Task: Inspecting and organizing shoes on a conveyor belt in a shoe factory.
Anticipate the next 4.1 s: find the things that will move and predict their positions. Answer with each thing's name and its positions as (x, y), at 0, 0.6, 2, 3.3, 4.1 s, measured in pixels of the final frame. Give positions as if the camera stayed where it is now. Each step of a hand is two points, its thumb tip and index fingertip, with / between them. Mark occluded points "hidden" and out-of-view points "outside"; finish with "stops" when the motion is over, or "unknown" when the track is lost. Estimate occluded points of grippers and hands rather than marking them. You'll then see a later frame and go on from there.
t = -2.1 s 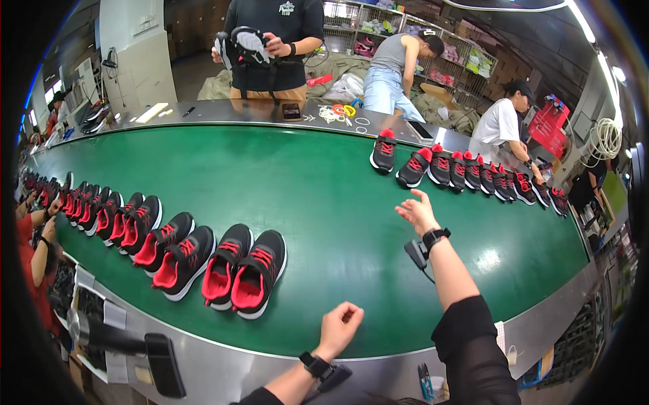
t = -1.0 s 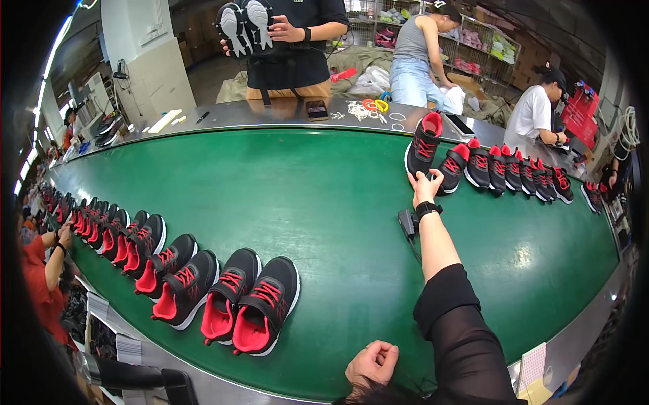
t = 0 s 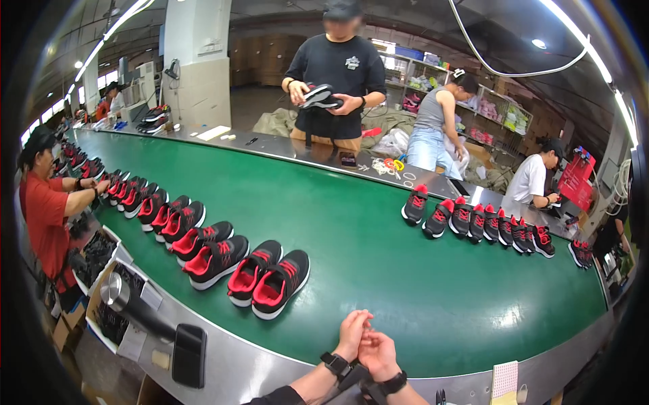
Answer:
pair of black and red sneakers: (320, 97) (320, 97) (320, 97) (307, 281) (305, 281)
left hand: (363, 311)/(368, 314) (360, 316)/(360, 319) (372, 316)/(374, 320) (334, 318)/(315, 309) (333, 324)/(310, 307)
right hand: (369, 335)/(370, 332) (355, 328)/(350, 324) (370, 332)/(367, 327) (363, 329)/(362, 328) (372, 332)/(370, 331)

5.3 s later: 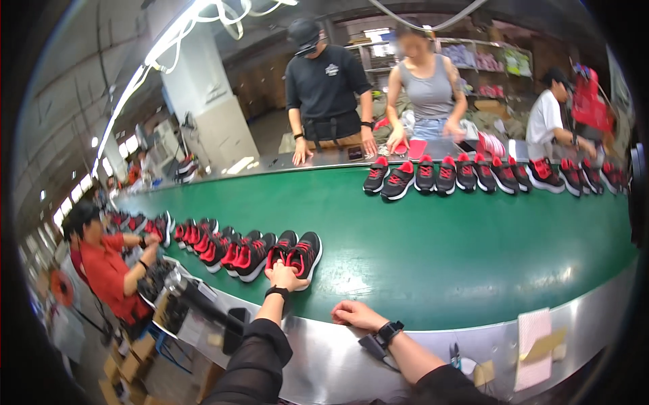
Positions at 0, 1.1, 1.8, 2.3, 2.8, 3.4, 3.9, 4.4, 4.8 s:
left hand: (308, 284)/(295, 274) (301, 285)/(287, 274) (299, 286)/(282, 273) (299, 286)/(284, 277) (298, 288)/(282, 275) (298, 288)/(281, 273) (297, 286)/(280, 273) stops
right hand: (336, 311)/(333, 313) (327, 337)/(323, 340) (334, 339)/(339, 348) (341, 342)/(347, 349) (347, 343)/(355, 350) (356, 342)/(363, 350) (364, 343)/(370, 351) (372, 344)/(378, 352) (379, 345)/(384, 355)

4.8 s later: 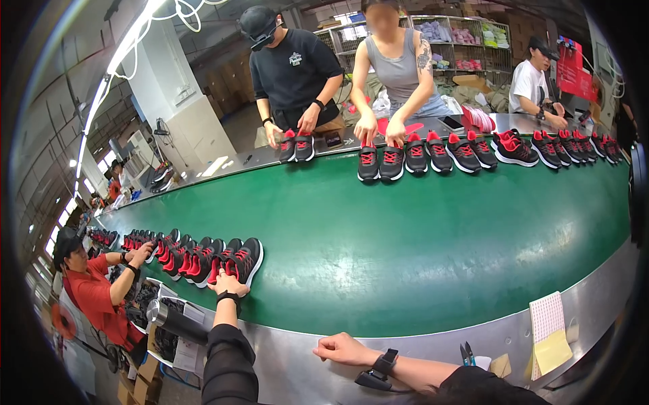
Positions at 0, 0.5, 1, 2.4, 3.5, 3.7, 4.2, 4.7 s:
black and red sneaker: (287, 147) (287, 147) (287, 147) (287, 147) (287, 147) (287, 147) (265, 252) (260, 263)
black and red sneaker: (304, 147) (304, 147) (304, 147) (304, 147) (304, 147) (304, 147) (290, 254) (285, 270)
pair of black and red sneakers: (237, 262) (240, 260) (241, 261) (238, 264) (250, 321) stops
left hand: (244, 291)/(232, 279) (246, 288)/(232, 267) (246, 290)/(231, 275) (246, 294)/(229, 284) (422, 252)/(428, 220) (390, 268)/(394, 240) (290, 275)/(270, 265) (279, 287)/(262, 278)
right hand: (314, 350)/(325, 358) (317, 350)/(323, 355) (323, 349)/(330, 356) (349, 354)/(360, 362) (361, 348)/(369, 355) (363, 339)/(369, 346) (364, 353)/(373, 361) (367, 346)/(374, 355)

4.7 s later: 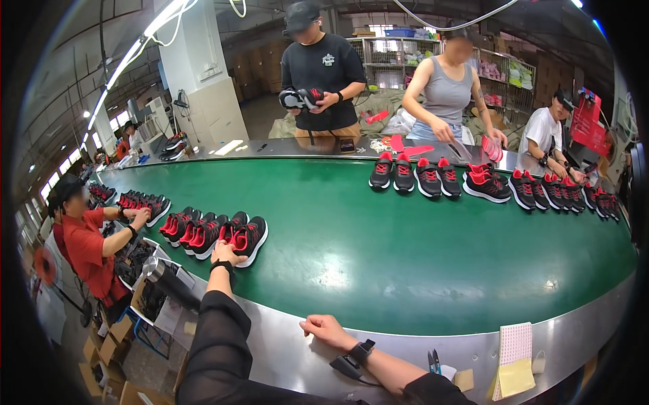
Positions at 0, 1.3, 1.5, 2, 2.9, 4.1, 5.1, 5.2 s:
black and red sneaker: (310, 98) (310, 98) (310, 98) (310, 98) (310, 98) (312, 224) (299, 253) (300, 253)
left hand: (246, 260)/(234, 250) (254, 284)/(245, 279) (255, 284)/(243, 278) (256, 287)/(239, 280) (256, 290)/(248, 286) (309, 242)/(307, 216) (283, 267)/(270, 262) (282, 266)/(270, 259)
right hand: (301, 322)/(307, 333) (312, 320)/(317, 332) (312, 321)/(316, 334) (315, 323)/(319, 335) (321, 324)/(327, 337) (333, 328)/(336, 339) (337, 328)/(339, 341) (339, 328)/(342, 342)

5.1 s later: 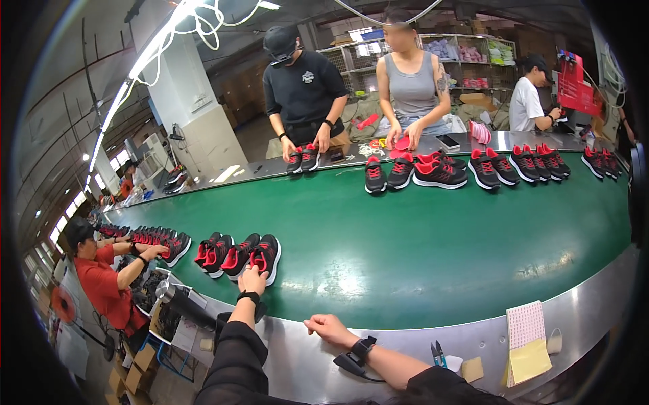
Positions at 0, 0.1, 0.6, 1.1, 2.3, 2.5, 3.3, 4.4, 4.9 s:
black and red sneaker: (241, 255) (241, 255) (243, 251) (244, 249) (217, 260) stops
black and red sneaker: (266, 258) (268, 258) (264, 257) (268, 262) (238, 263) stops
left hand: (268, 274)/(258, 271) (267, 273)/(258, 268) (264, 277)/(251, 270) (257, 285)/(254, 277) (300, 265)/(279, 248) (326, 225)/(320, 221) (279, 144)/(304, 131) (337, 266)/(352, 262) (353, 262)/(365, 261)
right hand: (305, 320)/(311, 332) (307, 320)/(313, 333) (313, 322)/(319, 335) (320, 323)/(326, 335) (334, 326)/(340, 338) (330, 323)/(337, 336) unknown

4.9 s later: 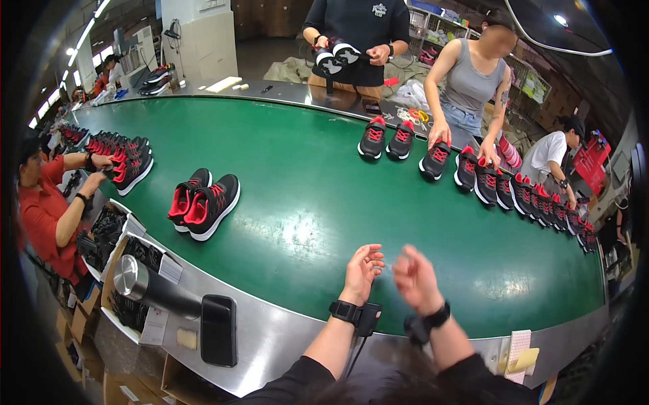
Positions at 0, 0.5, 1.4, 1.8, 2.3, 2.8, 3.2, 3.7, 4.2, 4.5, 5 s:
black and red sneaker: (372, 139) (367, 137) (432, 244) (436, 248) (432, 247) (405, 240) (390, 244) (400, 236) (407, 230) (406, 232) (407, 240)
black and red sneaker: (401, 141) (396, 139) (431, 276) (427, 279) (426, 279) (427, 269) (418, 259) (435, 245) (445, 236) (448, 237) (435, 244)
left hand: (366, 246)/(378, 247) (379, 256)/(384, 253) (374, 247)/(372, 238) (402, 250)/(406, 241) (405, 250)/(407, 242) (400, 253)/(385, 239) (379, 261)/(376, 243) (384, 258)/(399, 248) (388, 273)/(386, 235) (387, 271)/(386, 237) (391, 256)/(387, 243)
right hand: (409, 251)/(409, 258) (370, 142)/(390, 141) (456, 264)/(465, 248) (425, 293)/(426, 257) (429, 288)/(428, 259) (437, 279)/(446, 276) (424, 273)/(430, 261) (441, 269)/(435, 256) (445, 270)/(462, 244) (448, 270)/(468, 249) (458, 261)/(449, 254)

